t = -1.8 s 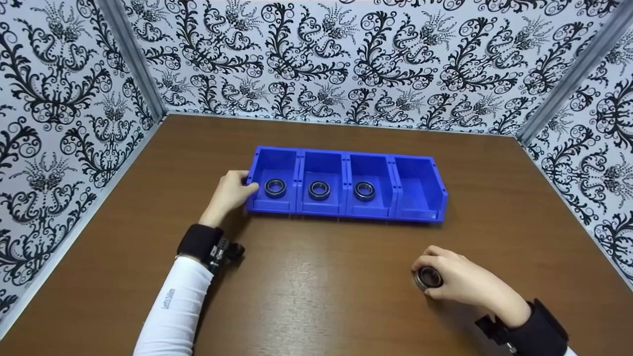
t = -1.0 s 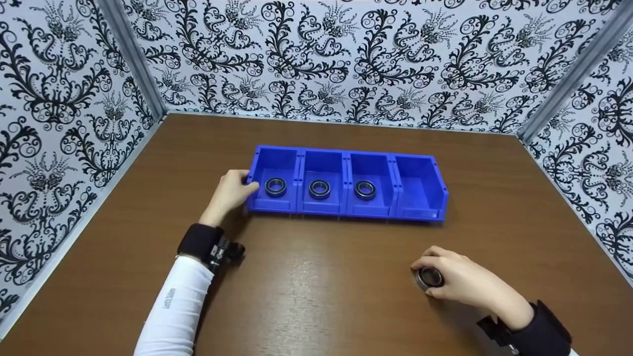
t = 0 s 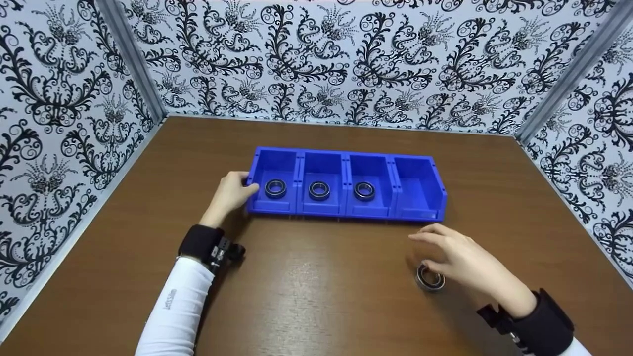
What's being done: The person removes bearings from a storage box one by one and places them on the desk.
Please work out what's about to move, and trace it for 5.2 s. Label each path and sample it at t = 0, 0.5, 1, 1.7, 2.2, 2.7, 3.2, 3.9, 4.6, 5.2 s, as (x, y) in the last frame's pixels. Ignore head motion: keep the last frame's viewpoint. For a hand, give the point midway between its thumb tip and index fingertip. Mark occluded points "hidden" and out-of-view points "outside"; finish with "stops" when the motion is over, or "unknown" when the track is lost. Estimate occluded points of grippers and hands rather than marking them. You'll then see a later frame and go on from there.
right hand: (419, 252) (415, 232) (412, 213) (401, 196) (392, 188) (380, 183) (370, 182) (366, 185) (363, 186) (361, 189)

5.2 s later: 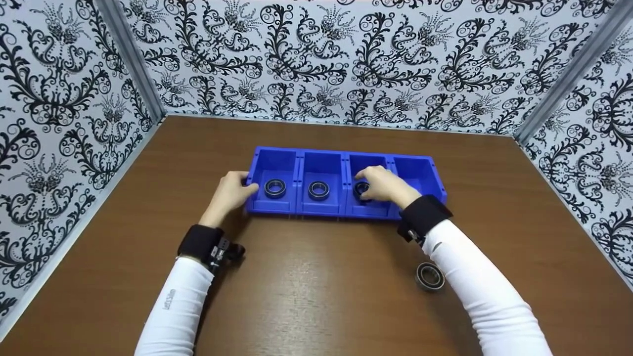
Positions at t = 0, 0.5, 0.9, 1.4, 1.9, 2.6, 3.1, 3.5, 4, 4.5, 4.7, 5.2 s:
black and silver ball bearing: (363, 191) (363, 190) (363, 190) (363, 191) (363, 190) (363, 190) (363, 188) (363, 187) (364, 186) (366, 183) stops

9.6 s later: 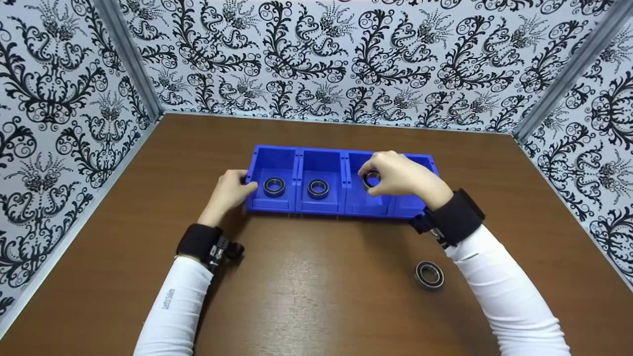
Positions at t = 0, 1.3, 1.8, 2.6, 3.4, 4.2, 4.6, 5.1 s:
black and silver ball bearing: (373, 179) (374, 197) (377, 208) (380, 224) (380, 241) (378, 255) (377, 261) (374, 267)
right hand: (366, 186) (369, 205) (371, 215) (375, 230) (376, 250) (376, 263) (375, 269) (372, 275)

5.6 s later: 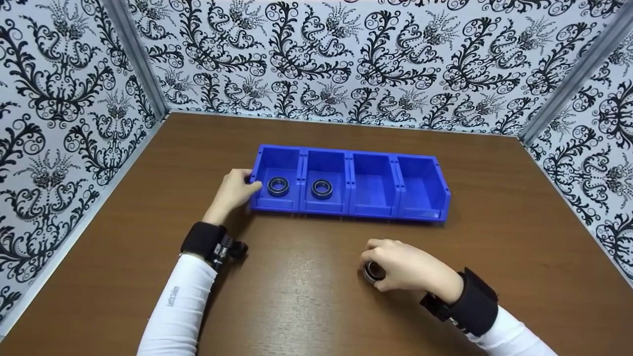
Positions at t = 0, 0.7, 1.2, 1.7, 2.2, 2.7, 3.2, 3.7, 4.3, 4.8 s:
right hand: (372, 278) (371, 280) (371, 279) (372, 281) (372, 281) (370, 281) (368, 280) (369, 278) (371, 249) (391, 217)

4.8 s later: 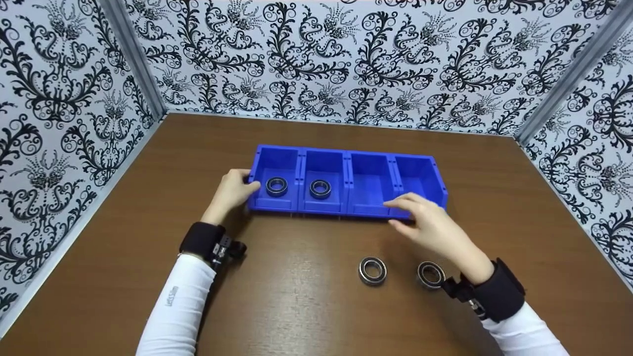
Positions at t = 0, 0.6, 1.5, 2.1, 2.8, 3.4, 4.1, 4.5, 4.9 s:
right hand: (389, 216) (421, 187) (443, 187) (440, 194) stops

